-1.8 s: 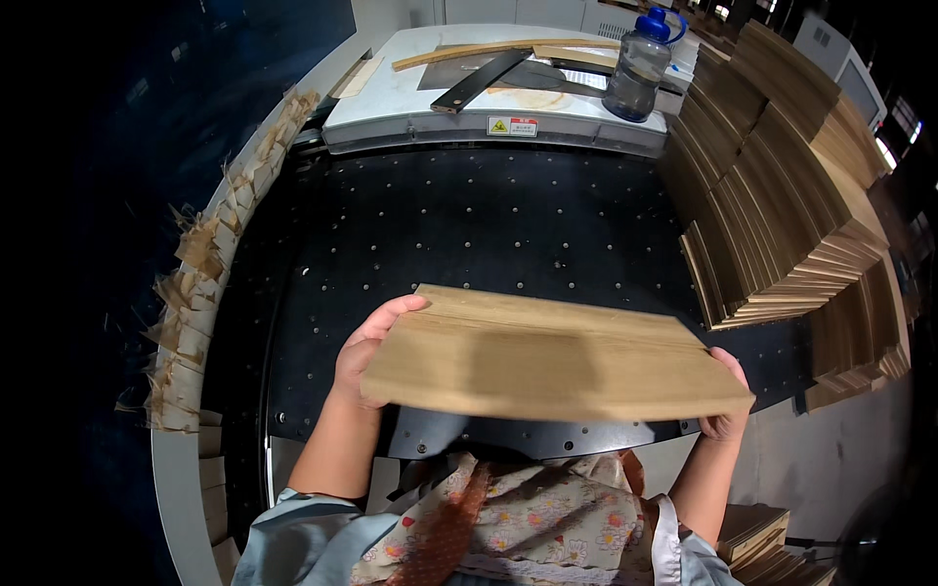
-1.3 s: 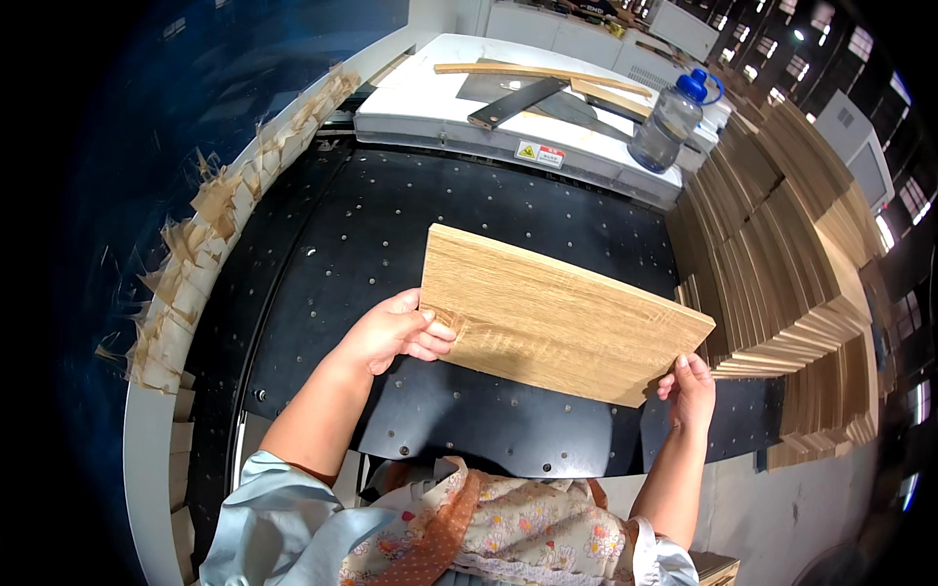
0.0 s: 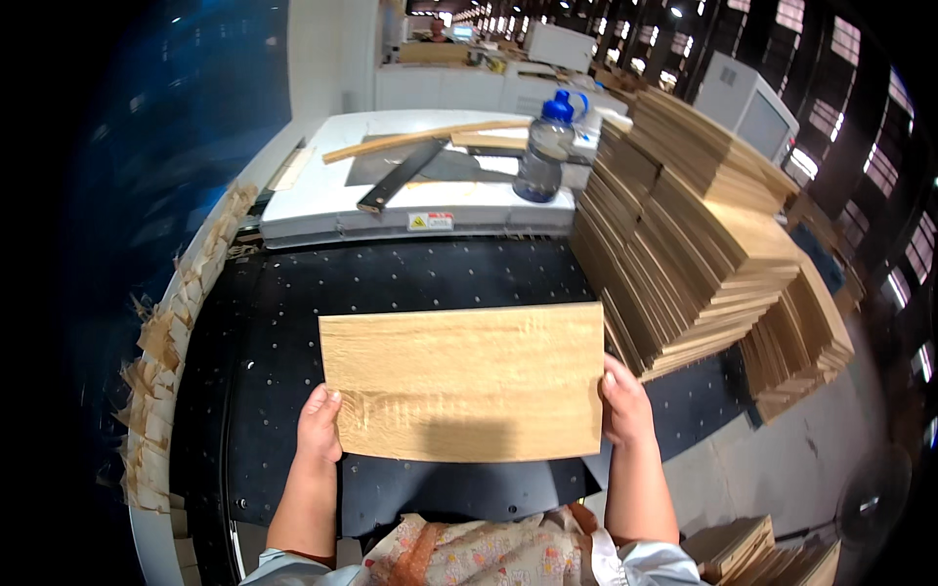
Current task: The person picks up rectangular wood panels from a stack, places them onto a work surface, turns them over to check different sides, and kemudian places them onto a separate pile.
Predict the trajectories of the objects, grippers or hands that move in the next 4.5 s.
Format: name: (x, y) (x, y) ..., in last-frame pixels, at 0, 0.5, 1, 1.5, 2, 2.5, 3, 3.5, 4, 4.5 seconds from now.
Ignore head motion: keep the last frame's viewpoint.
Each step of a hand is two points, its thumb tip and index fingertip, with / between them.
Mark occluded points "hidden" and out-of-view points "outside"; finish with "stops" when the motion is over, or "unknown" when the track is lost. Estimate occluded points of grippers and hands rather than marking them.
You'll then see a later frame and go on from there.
light oak-grain wood panel: (466, 382) (464, 372) (470, 362) (463, 399) (472, 389) (484, 398) (483, 398) (501, 368) (512, 363) (417, 318)
light wood panel with drilled holes: hidden hidden hidden hidden hidden hidden (371, 268) (371, 268) (413, 276) (429, 443)
left hand: (339, 391)/(347, 380) (312, 393)/(321, 375) (291, 380)/(310, 367) (342, 419)/(358, 392) (372, 425)/(384, 393) (393, 419)/(420, 409) (392, 415)/(423, 413) (406, 321)/(401, 302) (386, 343)/(366, 317) (380, 509)/(375, 501)
right hand: (607, 376)/(588, 356) (617, 368)/(577, 334) (620, 353)/(589, 322) (625, 371)/(578, 347) (559, 426)/(526, 394) (541, 426)/(520, 403) (542, 424)/(519, 404) (573, 426)/(550, 408) (574, 416)/(555, 397) (453, 331)/(441, 327)

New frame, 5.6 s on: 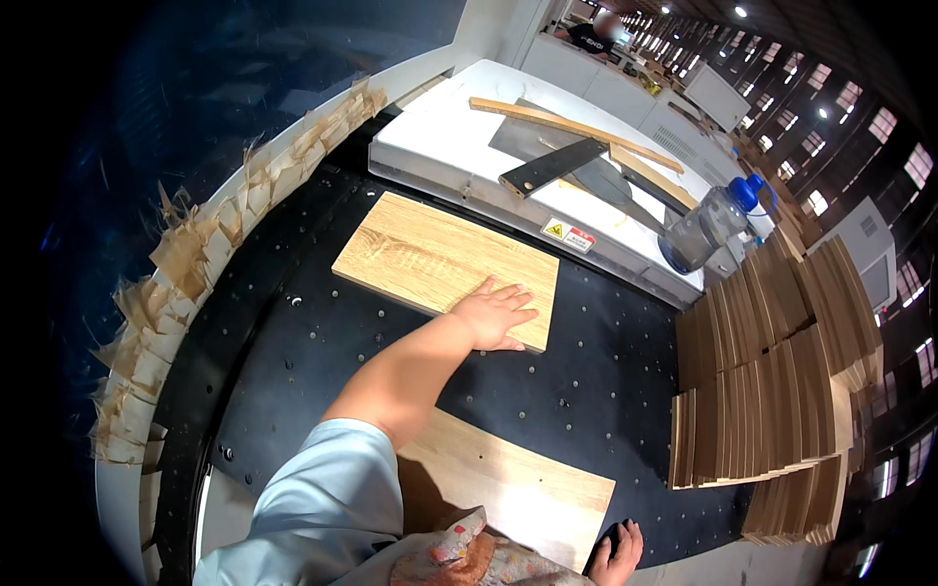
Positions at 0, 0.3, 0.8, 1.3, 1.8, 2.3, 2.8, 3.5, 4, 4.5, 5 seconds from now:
light oak-grain wood panel: (448, 268) (439, 261) (410, 229) (394, 220) (399, 215) hidden hidden (408, 221) hidden hidden hidden
light wood panel with drilled holes: (495, 494) (495, 494) (495, 494) (495, 494) (495, 494) (495, 494) (495, 494) (495, 494) (494, 484) (474, 467) (474, 469)
left hand: (520, 349)/(535, 313) (515, 342)/(525, 306) (504, 303)/(504, 274) (476, 289)/(460, 249) (479, 290)/(459, 248) unknown

